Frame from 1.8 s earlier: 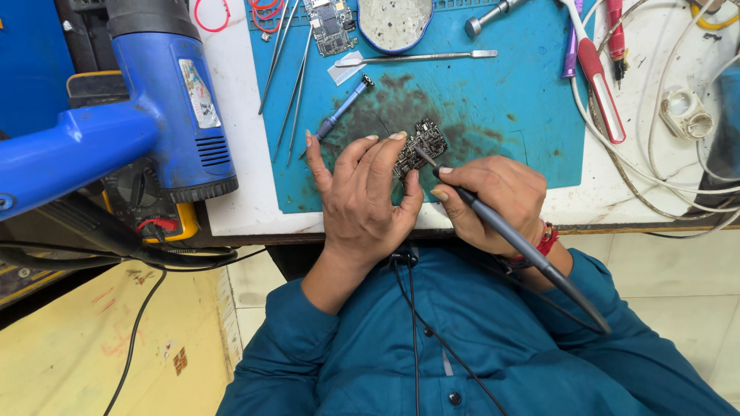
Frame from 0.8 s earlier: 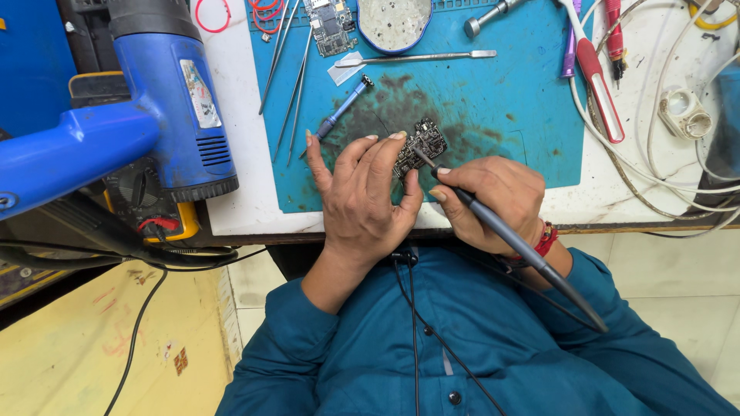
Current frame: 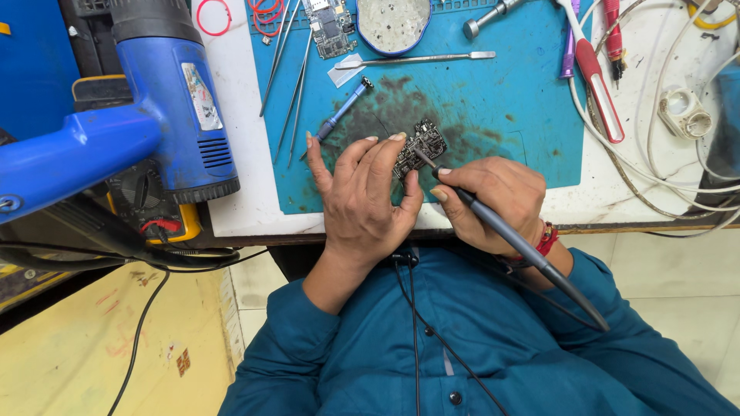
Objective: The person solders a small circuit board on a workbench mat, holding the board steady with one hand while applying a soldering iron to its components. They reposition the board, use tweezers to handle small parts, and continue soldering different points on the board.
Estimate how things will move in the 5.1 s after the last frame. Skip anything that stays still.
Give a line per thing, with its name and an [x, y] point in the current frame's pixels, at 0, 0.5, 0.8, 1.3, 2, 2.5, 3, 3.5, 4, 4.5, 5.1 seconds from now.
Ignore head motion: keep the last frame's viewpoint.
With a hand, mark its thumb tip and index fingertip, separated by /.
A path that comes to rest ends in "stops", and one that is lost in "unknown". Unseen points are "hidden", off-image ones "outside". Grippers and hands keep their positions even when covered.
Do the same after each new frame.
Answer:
grey soldering iron: [502, 229] [503, 228] [503, 228] [503, 228] [505, 228] [509, 227] [509, 224] stops
left hand: [413, 173]/[398, 136] [414, 173]/[397, 137] [413, 173]/[397, 136] [414, 172]/[397, 137] [413, 172]/[398, 136] [412, 172]/[397, 136] [412, 172]/[397, 136] [427, 181]/[393, 137] stops
right hand: [433, 186]/[447, 174] [435, 185]/[449, 173] [435, 184]/[448, 174] [434, 184]/[448, 173] [436, 183]/[449, 173] [440, 181]/[454, 172] [439, 177]/[456, 166] [453, 174]/[469, 162] [452, 177]/[464, 173] [446, 182]/[459, 178] [447, 182]/[459, 178]

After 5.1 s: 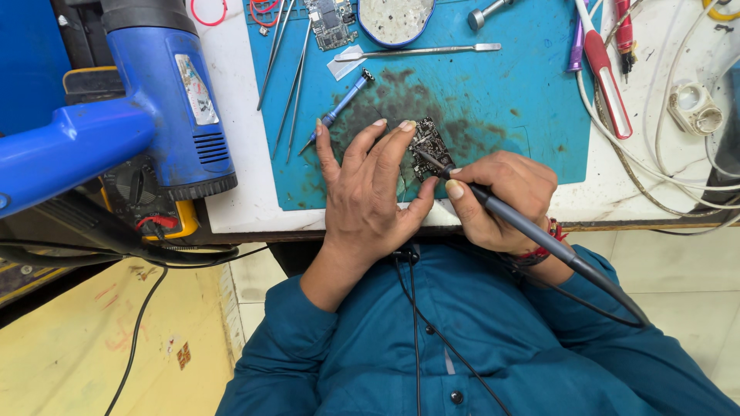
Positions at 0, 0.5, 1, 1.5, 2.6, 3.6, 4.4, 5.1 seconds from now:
grey soldering iron: [516, 218] [515, 220] [515, 220] [516, 220] [518, 203] [522, 216] stops
left hand: [432, 180]/[407, 125] [432, 180]/[407, 125] [432, 181]/[408, 127] [432, 180]/[407, 126] [429, 181]/[404, 123] [432, 190]/[410, 139] stops
right hand: [449, 178]/[462, 174] [448, 179]/[461, 175] [448, 179]/[459, 174] [449, 180]/[459, 175] [460, 179]/[484, 155] [459, 175]/[469, 175] stops

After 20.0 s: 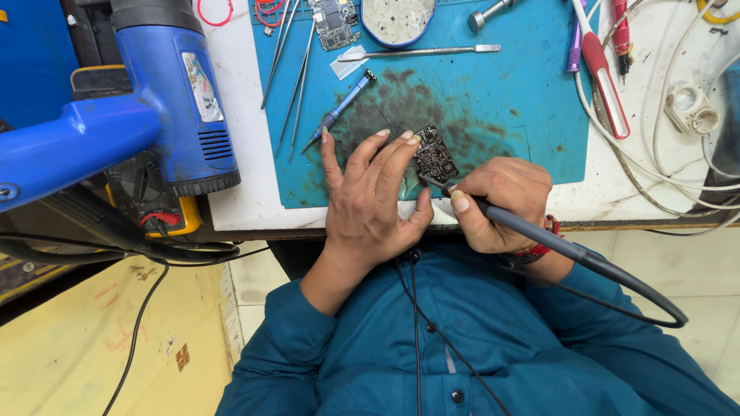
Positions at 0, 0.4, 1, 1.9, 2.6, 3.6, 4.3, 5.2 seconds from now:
grey soldering iron: [524, 228] [523, 227] [524, 227] [525, 227] [526, 227] [527, 228] [527, 226] [519, 212]
left hand: [427, 189]/[412, 139] [426, 189]/[413, 140] [426, 190]/[413, 141] [426, 190]/[413, 139] [427, 191]/[413, 140] [426, 190]/[413, 140] [426, 189]/[412, 140] [407, 177]/[406, 139]
right hand: [454, 190]/[462, 190] [456, 190]/[464, 190] [456, 190]/[464, 191] [456, 192]/[465, 193] [458, 189]/[466, 191] [460, 189]/[470, 192] [462, 186]/[467, 186] [475, 165]/[488, 150]

